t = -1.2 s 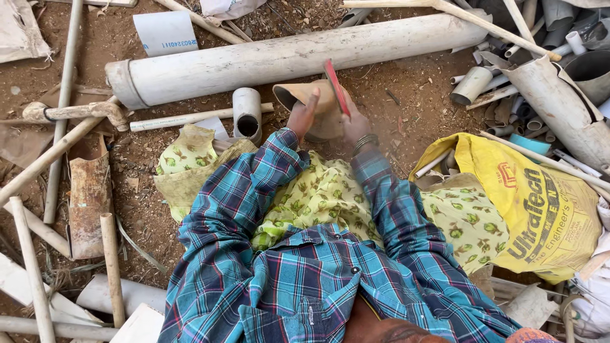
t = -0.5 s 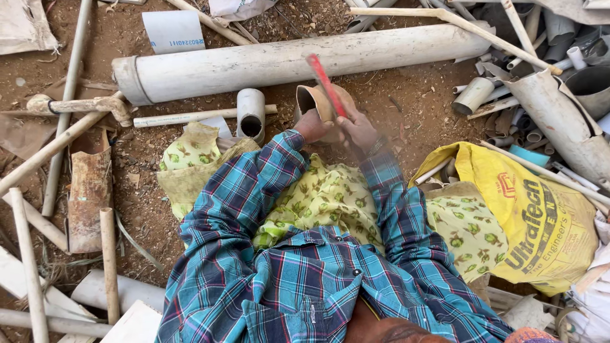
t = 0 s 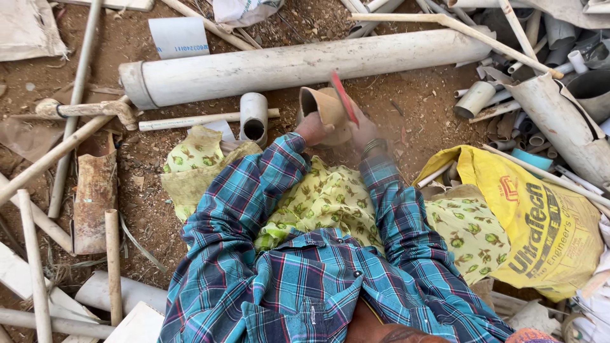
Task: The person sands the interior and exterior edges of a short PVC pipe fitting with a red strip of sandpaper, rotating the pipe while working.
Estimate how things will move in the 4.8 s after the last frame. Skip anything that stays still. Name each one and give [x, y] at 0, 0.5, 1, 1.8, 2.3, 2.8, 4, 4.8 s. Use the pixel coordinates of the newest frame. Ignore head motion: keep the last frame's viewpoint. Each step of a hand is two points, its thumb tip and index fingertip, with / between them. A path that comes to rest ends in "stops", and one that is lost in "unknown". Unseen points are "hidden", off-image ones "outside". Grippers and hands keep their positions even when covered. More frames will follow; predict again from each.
short tan PVC pipe fitting: [322, 106] [324, 108] [316, 104] [313, 106] [315, 105] [328, 107] [306, 105] [307, 101]
red sanding strip: [344, 98] [343, 99] [319, 90] [325, 98] [335, 95] [349, 103] [330, 94] [325, 89]
left hand: [333, 129]/[329, 116] [334, 130]/[329, 118] [334, 125]/[332, 118] [329, 120]/[328, 111] [331, 125]/[328, 115] [334, 133]/[333, 121] [300, 84]/[322, 96] [313, 84]/[323, 105]
right hand: [346, 123]/[347, 96] [348, 119]/[349, 93] [337, 127]/[335, 102] [342, 135]/[341, 106] [344, 130]/[344, 101] [353, 121]/[354, 92] [339, 125]/[344, 101] [337, 121]/[344, 96]

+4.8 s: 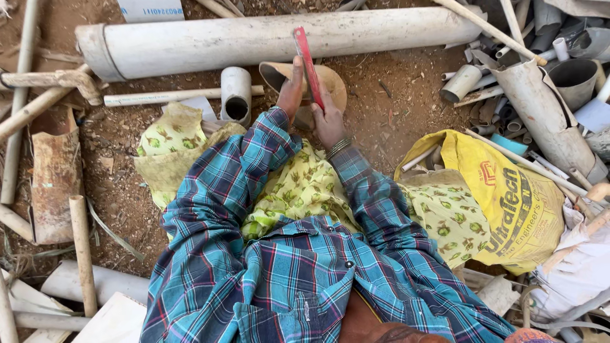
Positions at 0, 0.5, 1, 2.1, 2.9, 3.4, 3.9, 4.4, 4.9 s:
short tan PVC pipe fitting: [289, 79] [310, 85] [301, 79] [322, 81] [328, 86] [324, 86] [312, 81] [313, 80] [317, 78]
red sanding strip: [309, 67] [331, 72] [331, 74] [350, 69] [360, 69] [340, 57] [317, 48] [321, 50] [339, 62]
left hand: [295, 60]/[305, 83] [319, 109]/[315, 94] [312, 78]/[315, 79] [312, 98]/[312, 87] [307, 100]/[317, 94] [309, 105]/[316, 94] [314, 99]/[314, 96] [316, 96]/[316, 95] [309, 58]/[308, 75]
right hand: [321, 101]/[330, 75] [338, 102]/[339, 77] [337, 100]/[336, 72] [346, 95]/[352, 67] [356, 96]/[365, 66] [338, 91]/[345, 63] [326, 92]/[331, 61] [330, 92]/[335, 60] [338, 98]/[345, 74]

